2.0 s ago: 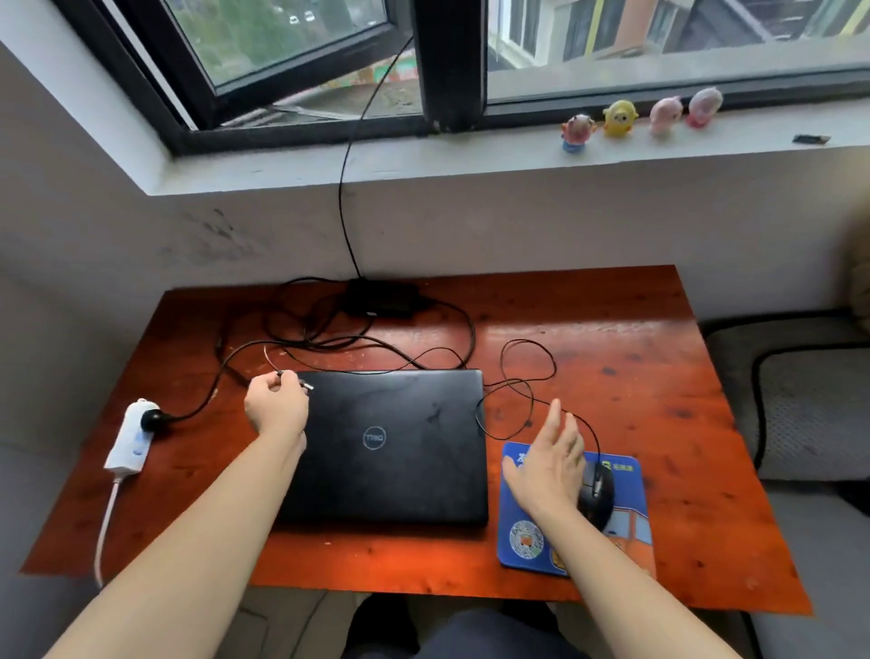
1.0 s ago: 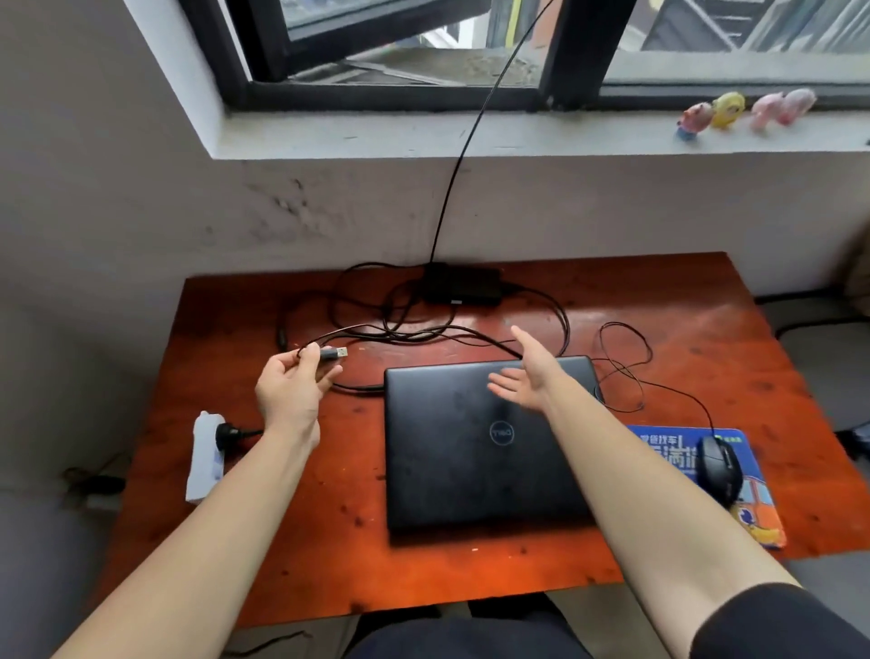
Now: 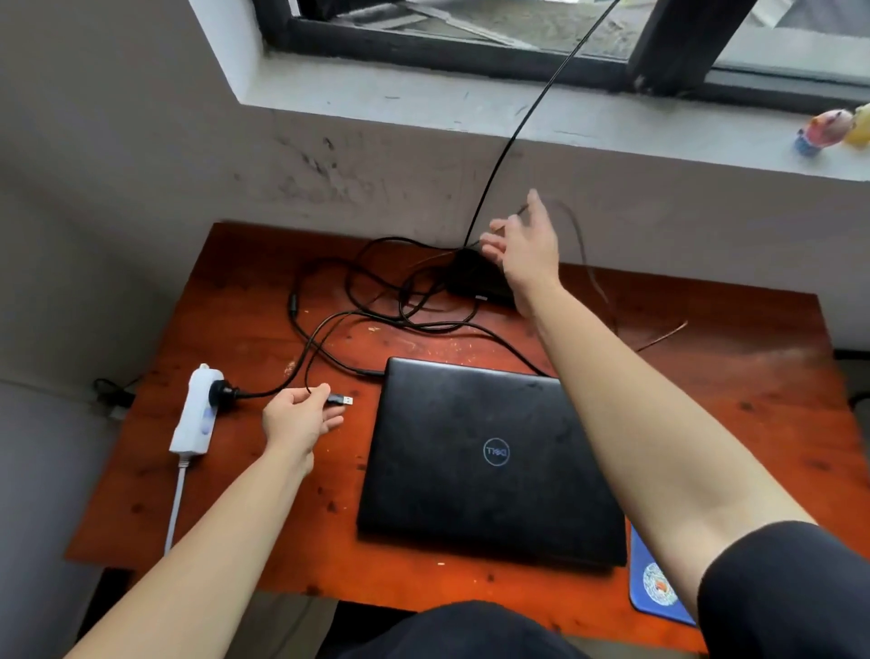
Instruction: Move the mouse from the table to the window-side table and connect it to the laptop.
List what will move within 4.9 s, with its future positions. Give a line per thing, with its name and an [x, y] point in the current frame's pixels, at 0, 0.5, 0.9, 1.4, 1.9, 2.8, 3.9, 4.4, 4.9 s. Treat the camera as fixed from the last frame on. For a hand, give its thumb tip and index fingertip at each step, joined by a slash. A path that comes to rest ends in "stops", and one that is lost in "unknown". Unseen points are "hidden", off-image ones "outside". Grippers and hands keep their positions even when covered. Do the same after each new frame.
black mouse cable with USB plug: [337, 399] [341, 415] [345, 414] [346, 418] [356, 432] stops
left hand: [324, 385]/[318, 389] [335, 402]/[333, 404] [338, 410]/[334, 406] [343, 432]/[347, 407] [352, 434]/[356, 421] [354, 430]/[356, 422] [359, 428]/[358, 418] [361, 428]/[362, 421] [358, 441]/[365, 420]
right hand: [513, 221]/[535, 198] [424, 410]/[432, 384] [411, 422]/[428, 390] [412, 421]/[428, 389] [413, 421]/[428, 389] [415, 420]/[429, 388] [415, 420]/[429, 388] stops

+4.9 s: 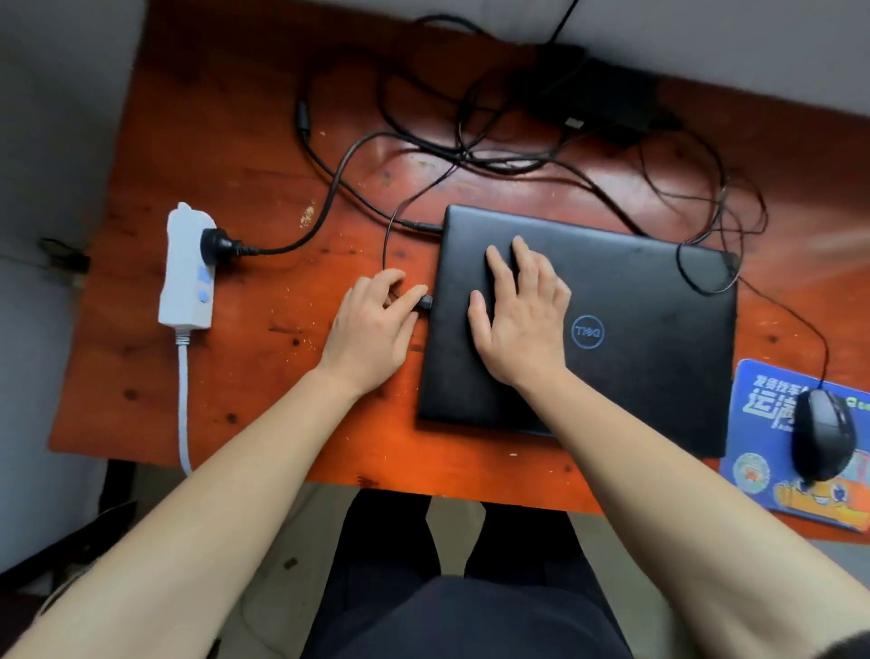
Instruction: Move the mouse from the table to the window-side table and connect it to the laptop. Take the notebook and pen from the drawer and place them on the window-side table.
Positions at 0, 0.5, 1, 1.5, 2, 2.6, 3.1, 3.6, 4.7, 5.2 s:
black mouse cable with USB plug: [424, 303] [450, 330] hidden hidden hidden hidden hidden hidden hidden hidden
left hand: [410, 315]/[416, 289] [324, 154]/[268, 66] unknown
right hand: [477, 294]/[498, 252] [581, 153]/[601, 70] unknown

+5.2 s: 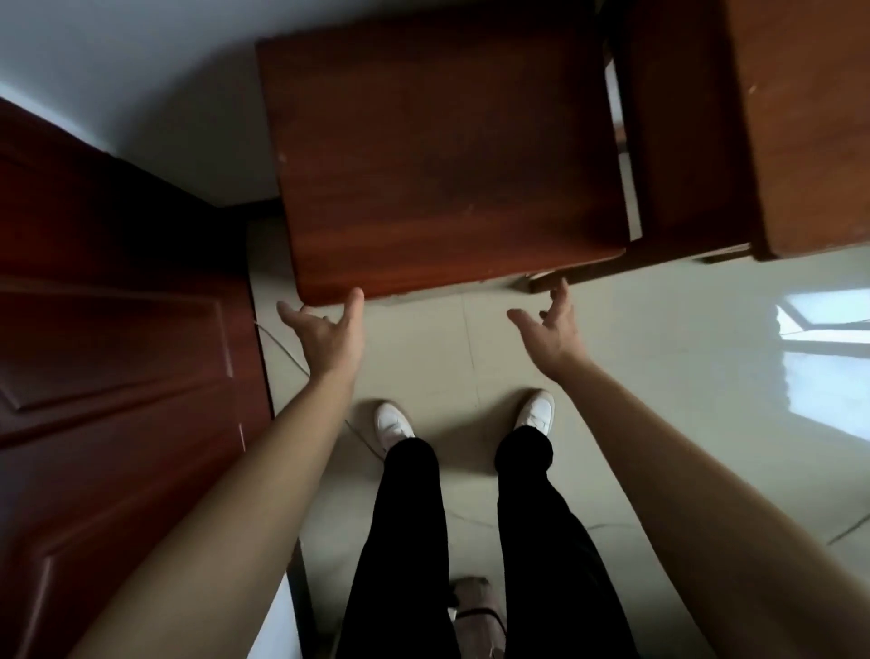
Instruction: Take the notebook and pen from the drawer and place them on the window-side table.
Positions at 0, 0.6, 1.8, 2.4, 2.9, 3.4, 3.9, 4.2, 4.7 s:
wooden drawer: [455, 288] [453, 282] [462, 320] [462, 322] [458, 319] [464, 318] [464, 317] [375, 325] [395, 329]
gray ring-bound notebook: hidden hidden [458, 301] [458, 301] [458, 301] [454, 298] [455, 306] [475, 324] [522, 295]
left hand: [354, 288]/[289, 302] [368, 306]/[348, 292] [400, 388]/[392, 375] [384, 376]/[376, 373] [387, 374]/[379, 364] [389, 374]/[380, 373] [391, 371]/[375, 374] [368, 374]/[358, 371] [355, 367]/[368, 365]
right hand: [510, 310]/[560, 283] [534, 278]/[575, 247] [556, 356]/[572, 352] [571, 352]/[587, 348] [556, 350]/[598, 334] [473, 306]/[536, 292] [487, 296]/[526, 295] [547, 314]/[536, 344] [610, 316]/[573, 334]

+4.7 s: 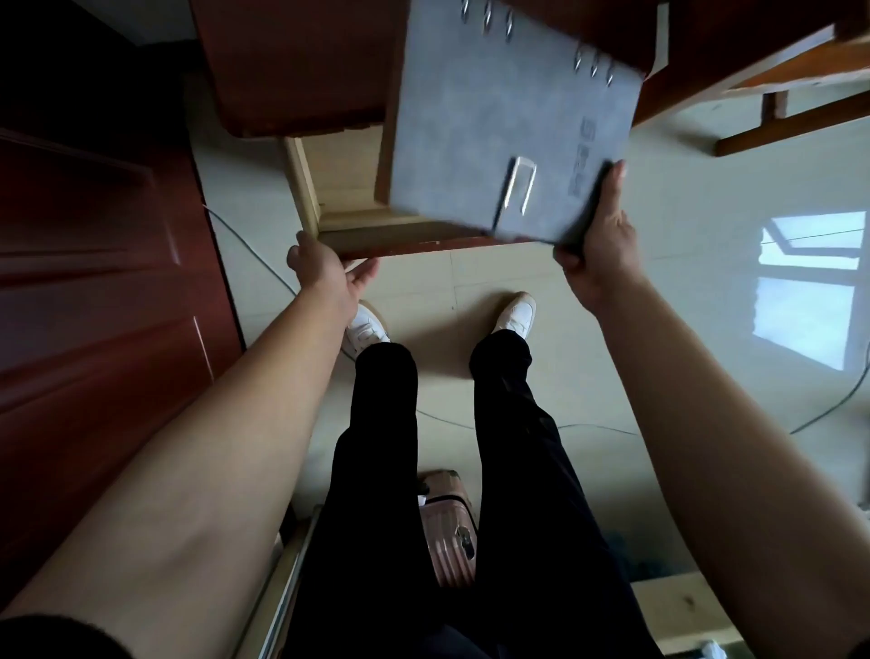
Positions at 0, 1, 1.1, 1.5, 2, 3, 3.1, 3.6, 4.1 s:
wooden drawer: [356, 197] [432, 191] [433, 190] [432, 191] [436, 176] [397, 131] [397, 131] hidden hidden
gray ring-bound notebook: [510, 122] [522, 66] [522, 66] [522, 66] [522, 66] outside [515, 31] [576, 221] [740, 385]
black and clear pen: hidden hidden hidden [597, 206] [585, 208] [623, 103] [654, 102] [721, 130] outside
left hand: [306, 234]/[323, 237] [345, 253]/[322, 244] [344, 252]/[323, 242] [341, 238]/[330, 236] [296, 186]/[324, 202] [303, 57]/[342, 128] [305, 51]/[356, 129] [536, 107]/[453, 89] [779, 222]/[703, 230]
right hand: [615, 164]/[566, 194] [464, 196]/[482, 186] [463, 195]/[479, 196] [567, 207]/[581, 230] [559, 197]/[542, 184] [588, 97]/[557, 112] [608, 105]/[575, 112] [685, 148]/[649, 204] outside

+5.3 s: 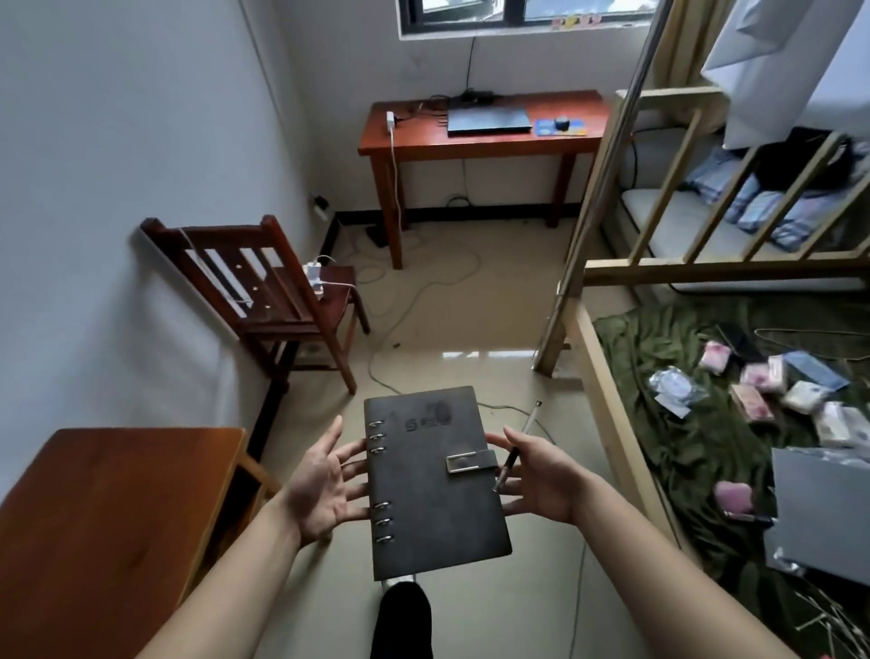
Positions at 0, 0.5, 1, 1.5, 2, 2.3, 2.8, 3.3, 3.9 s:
gray ring-bound notebook: [434, 481] [429, 266] [478, 155] [491, 121] [512, 75] [540, 66] [578, 76] [579, 94] [579, 90]
black and clear pen: [518, 446] [499, 276] [524, 170] [529, 134] [548, 85] [572, 74] [602, 80] [606, 95] [566, 92]
left hand: [350, 420]/[389, 445] [372, 230]/[402, 256] [434, 129]/[454, 151] [457, 101]/[472, 121] [491, 55]/[500, 75] [522, 46]/[528, 66] [559, 65]/[567, 77] [559, 81]/[558, 100] [537, 100]/[527, 102]
right hand: [505, 431]/[476, 440] [492, 262]/[475, 270] [518, 160]/[504, 168] [523, 126]/[512, 135] [545, 79]/[534, 84] [569, 71]/[559, 74] [596, 75]/[593, 85] [600, 90]/[596, 101] [563, 95]/[563, 95]

